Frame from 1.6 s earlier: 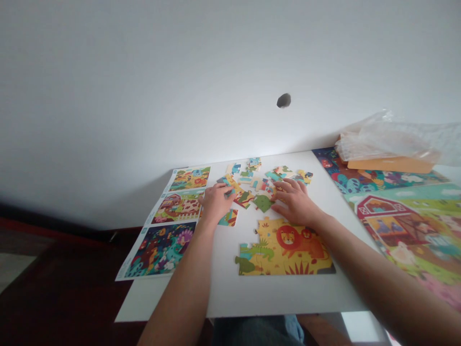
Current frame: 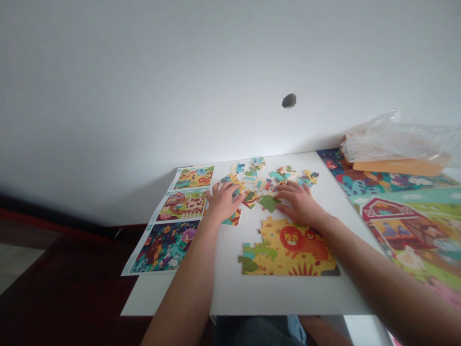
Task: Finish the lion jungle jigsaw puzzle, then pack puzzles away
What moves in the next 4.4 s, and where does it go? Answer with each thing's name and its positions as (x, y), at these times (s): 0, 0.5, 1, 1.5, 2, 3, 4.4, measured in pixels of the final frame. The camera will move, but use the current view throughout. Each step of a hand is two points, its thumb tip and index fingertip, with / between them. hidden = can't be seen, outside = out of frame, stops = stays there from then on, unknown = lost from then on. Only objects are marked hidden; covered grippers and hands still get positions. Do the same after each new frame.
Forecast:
left hand: (243, 195)/(241, 187) (258, 204)/(259, 192) (264, 209)/(268, 196) (263, 210)/(262, 199) (255, 206)/(261, 188) (250, 190)/(248, 191) (247, 191)/(243, 182)
right hand: (279, 205)/(275, 200) (279, 204)/(275, 198) (287, 195)/(280, 190) (301, 192)/(292, 187) (288, 194)/(281, 187) (281, 201)/(276, 194) (281, 199)/(276, 190)

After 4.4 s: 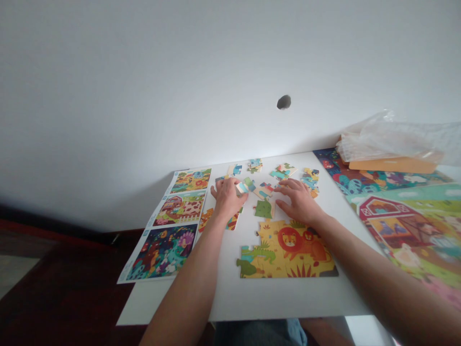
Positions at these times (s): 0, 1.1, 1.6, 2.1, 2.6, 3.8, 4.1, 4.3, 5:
partly assembled lion puzzle: (291, 250) (291, 250) (289, 249) (273, 255) stops
teal striped puzzle piece: (264, 191) (286, 191) (292, 186) (290, 204) (286, 211) (289, 214) (283, 204) (275, 195) (270, 212)
left hand: (245, 193)/(240, 184) (271, 210)/(273, 206) (292, 260)/(302, 239) (279, 255)/(285, 247) (277, 244)/(285, 241) (277, 231)/(283, 231) (273, 213)/(273, 211) (269, 205)/(268, 195) (263, 202)/(265, 203)
right hand: (279, 200)/(274, 191) (291, 195)/(286, 180) (299, 187)/(299, 184) (298, 201)/(290, 198) (293, 205)/(286, 204) (293, 207)/(287, 208) (289, 199)/(287, 195) (283, 202)/(284, 192) (274, 210)/(271, 207)

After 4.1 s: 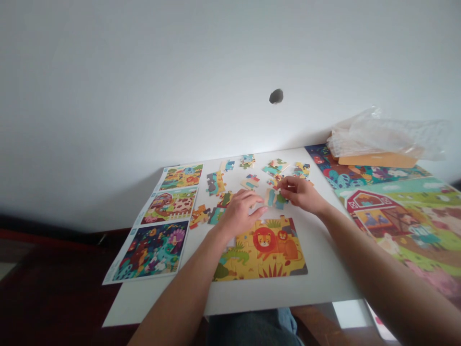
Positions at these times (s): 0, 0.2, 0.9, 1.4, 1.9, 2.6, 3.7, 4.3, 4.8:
teal striped puzzle piece: (275, 199) (266, 191) (260, 208) (262, 209) (268, 201) (265, 201) stops
left hand: (265, 208)/(265, 206) (261, 200)/(260, 191) (255, 198)/(258, 199) (256, 207)/(260, 196) (252, 205)/(248, 192) (255, 205)/(252, 193) (257, 207)/(259, 194) (257, 207)/(258, 193) (253, 202)/(251, 189)
right hand: (281, 194)/(279, 190) (275, 197)/(276, 188) (266, 205)/(264, 202) (267, 203)/(263, 200) (274, 194)/(273, 192) (270, 196)/(270, 191) (269, 191)/(268, 182) (273, 187)/(277, 175) (273, 187)/(276, 177)

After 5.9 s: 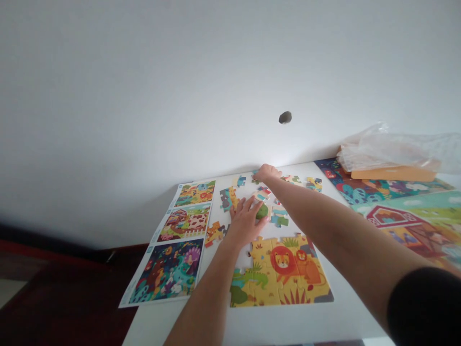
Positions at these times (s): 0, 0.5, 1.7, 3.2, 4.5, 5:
blue and cream puzzle piece: (240, 181) (240, 181) (238, 182) (261, 197) (270, 191) (268, 187)
blue elephant puzzle piece: (256, 177) (260, 171) (231, 196) (251, 196) (246, 192) (265, 205)
cream puzzle piece with green leaves: (259, 181) (261, 181) (267, 173) stops
left hand: (265, 218)/(263, 203) (270, 219)/(268, 204) (231, 201)/(230, 193) (252, 198)/(250, 200) (248, 198)/(240, 190) (265, 210)/(254, 214)
right hand: (253, 178)/(261, 173) (262, 175)/(265, 168) (240, 188)/(239, 180) (266, 195)/(272, 199) (272, 193)/(274, 190) (273, 189)/(273, 192)

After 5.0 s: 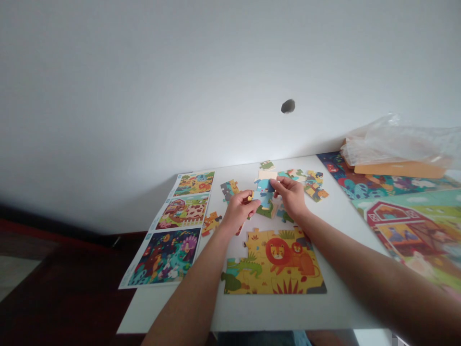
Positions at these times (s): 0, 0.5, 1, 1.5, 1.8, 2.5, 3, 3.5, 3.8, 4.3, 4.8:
blue and cream puzzle piece: (267, 179) (268, 178) (266, 179) (265, 181) (264, 185) (266, 181) (266, 186) (262, 191) (258, 196) (259, 191) (258, 191)
blue elephant puzzle piece: (262, 197) (264, 199) (263, 199) (250, 193) (250, 193) (251, 200) (251, 195) (250, 201) (249, 204) (254, 201) (255, 200)
left hand: (262, 202)/(252, 206) (262, 204)/(253, 208) (263, 204)/(257, 208) (250, 189)/(247, 194) (250, 189)/(245, 195) (257, 196)/(255, 188) (249, 187)/(253, 190) (241, 183)/(253, 186) (231, 184)/(251, 190) (256, 193)/(255, 187) (252, 191)/(250, 187)
right hand: (272, 181)/(272, 185) (273, 179)/(272, 184) (270, 181)/(272, 185) (269, 183)/(272, 188) (268, 183)/(270, 187) (273, 180)/(272, 182) (270, 183)/(270, 185) (267, 186)/(267, 189) (262, 192)/(260, 194) (264, 188)/(264, 188) (257, 201)/(258, 194)

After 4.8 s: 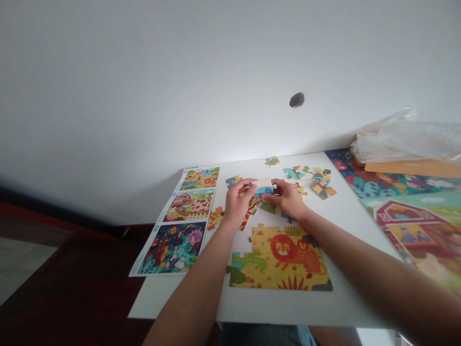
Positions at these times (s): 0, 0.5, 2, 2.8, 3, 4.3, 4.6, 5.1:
blue and cream puzzle piece: (264, 187) (256, 186) (247, 182) (250, 178) (250, 179) (250, 183) (252, 184) (255, 182)
blue elephant puzzle piece: (261, 195) (263, 194) (270, 182) (270, 183) (267, 185) (265, 180) stops
left hand: (258, 187)/(256, 182) (249, 181)/(246, 181) (243, 179)/(239, 178) (254, 182)/(250, 178) (259, 186)/(252, 179) (249, 192)/(246, 175) (249, 191)/(249, 180) (259, 200)/(262, 194)
right hand: (263, 197)/(264, 190) (262, 203)/(265, 195) (266, 191)/(276, 188) (263, 192)/(266, 205) (262, 195)/(265, 206) (278, 193)/(275, 183) (294, 197)/(295, 192) (307, 178)/(308, 177)

